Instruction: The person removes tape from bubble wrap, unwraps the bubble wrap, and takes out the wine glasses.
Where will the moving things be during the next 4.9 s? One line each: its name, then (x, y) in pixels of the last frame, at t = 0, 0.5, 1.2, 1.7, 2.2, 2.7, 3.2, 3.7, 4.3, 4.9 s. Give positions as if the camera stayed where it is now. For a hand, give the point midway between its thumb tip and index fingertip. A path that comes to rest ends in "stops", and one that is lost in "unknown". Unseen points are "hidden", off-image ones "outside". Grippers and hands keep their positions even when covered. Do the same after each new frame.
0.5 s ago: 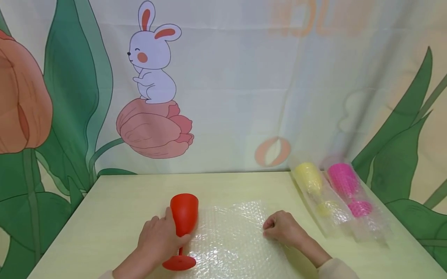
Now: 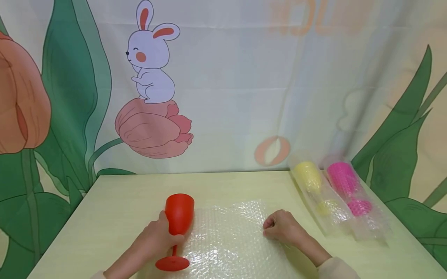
red plastic wine glass: (179, 224) (177, 224) (171, 223) (169, 222) (169, 221) (161, 217) (153, 208) (147, 204) (135, 188) (130, 174)
clear bubble wrap sheet: (223, 242) (224, 242) (224, 243) (224, 241) (225, 239) (228, 234) (240, 219) (245, 212) (249, 210) (252, 209)
left hand: (173, 220) (174, 219) (171, 208) (169, 208) (170, 208) (162, 201) (153, 192) (149, 188) (136, 177) (133, 168)
right hand: (255, 223) (256, 223) (256, 223) (257, 220) (258, 218) (266, 209) (271, 199) (277, 194) (279, 188) (279, 187)

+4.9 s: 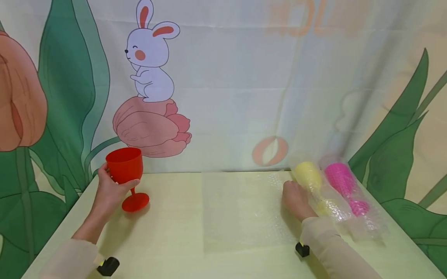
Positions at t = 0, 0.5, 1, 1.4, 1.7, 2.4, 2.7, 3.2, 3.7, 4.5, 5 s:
clear bubble wrap sheet: (250, 209) (251, 209) (252, 208) (252, 207) (251, 207) (251, 208) (260, 207) stops
yellow plastic wine glass: (312, 183) (312, 183) (312, 183) (312, 183) (312, 183) (312, 183) (312, 183) (312, 183) (308, 177) (310, 180) (323, 172)
clear bubble wrap sheet: (323, 198) (323, 198) (323, 198) (323, 198) (323, 198) (323, 198) (323, 198) (323, 198) (317, 198) (318, 197) (327, 189)
right hand: (277, 187) (277, 186) (277, 186) (277, 187) (276, 187) (277, 185) (278, 179) (295, 169) (300, 174) (302, 177) (309, 172)

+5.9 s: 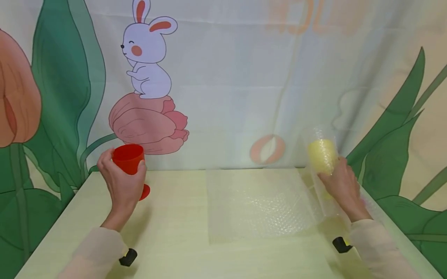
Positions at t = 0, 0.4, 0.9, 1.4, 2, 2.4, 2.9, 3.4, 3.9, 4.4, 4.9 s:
yellow plastic wine glass: (324, 161) (327, 154) (332, 134) (317, 142) (275, 169) (251, 190) (221, 217) (197, 229) (187, 237) (190, 239) (189, 242)
clear bubble wrap sheet: (326, 175) (329, 167) (333, 147) (320, 154) (284, 189) (258, 210) (226, 231) (200, 237) (191, 244) (192, 246) (190, 247)
left hand: (137, 154) (174, 164) (179, 172) (179, 176) (178, 186) (182, 191) (190, 200) (180, 205) (180, 216) (185, 220) (184, 220)
right hand: (312, 163) (315, 157) (323, 142) (313, 148) (278, 172) (257, 189) (232, 213) (211, 230) (201, 237) (203, 240) (204, 242)

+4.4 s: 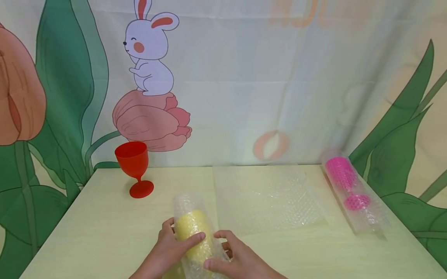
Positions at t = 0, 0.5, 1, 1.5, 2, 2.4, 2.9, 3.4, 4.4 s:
yellow plastic wine glass: (194, 235) (193, 237) (195, 237) (201, 236) stops
left hand: (188, 216) (188, 217) (192, 222) (200, 231) stops
right hand: (206, 236) (208, 238) (207, 243) (210, 242) (212, 245) (211, 249) (215, 248) (213, 246) (208, 246)

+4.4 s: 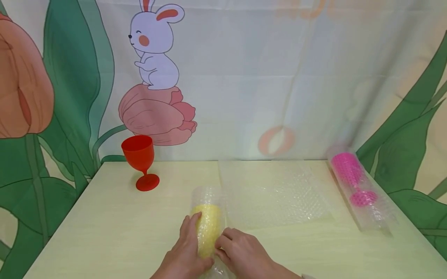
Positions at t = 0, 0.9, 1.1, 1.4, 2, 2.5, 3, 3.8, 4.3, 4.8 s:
yellow plastic wine glass: (207, 229) (207, 230) (207, 230) (207, 230) (207, 228) (203, 224) stops
left hand: (204, 226) (203, 226) (202, 226) (203, 227) (204, 221) (199, 216) (193, 210) (196, 210) stops
right hand: (212, 239) (224, 227) (219, 229) (223, 228) (216, 230) (214, 228) (207, 225) (210, 218) (207, 215) (208, 214)

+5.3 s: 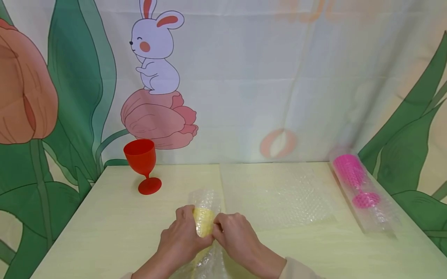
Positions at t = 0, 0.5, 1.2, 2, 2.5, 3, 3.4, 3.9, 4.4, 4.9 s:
yellow plastic wine glass: (204, 225) (204, 225) (200, 225) (198, 223) (193, 225) (188, 223) (188, 224) (183, 221) (176, 225) (168, 226)
clear bubble wrap sheet: (207, 236) (207, 235) (204, 235) (204, 236) (202, 236) (198, 235) (198, 235) (196, 235) (192, 237) (188, 237)
left hand: (200, 213) (202, 214) (196, 216) (202, 214) (203, 218) (193, 213) (191, 214) (191, 222) (183, 225) (172, 222)
right hand: (212, 218) (212, 217) (214, 216) (212, 213) (212, 217) (217, 220) (218, 223) (219, 226) (221, 230) (220, 234)

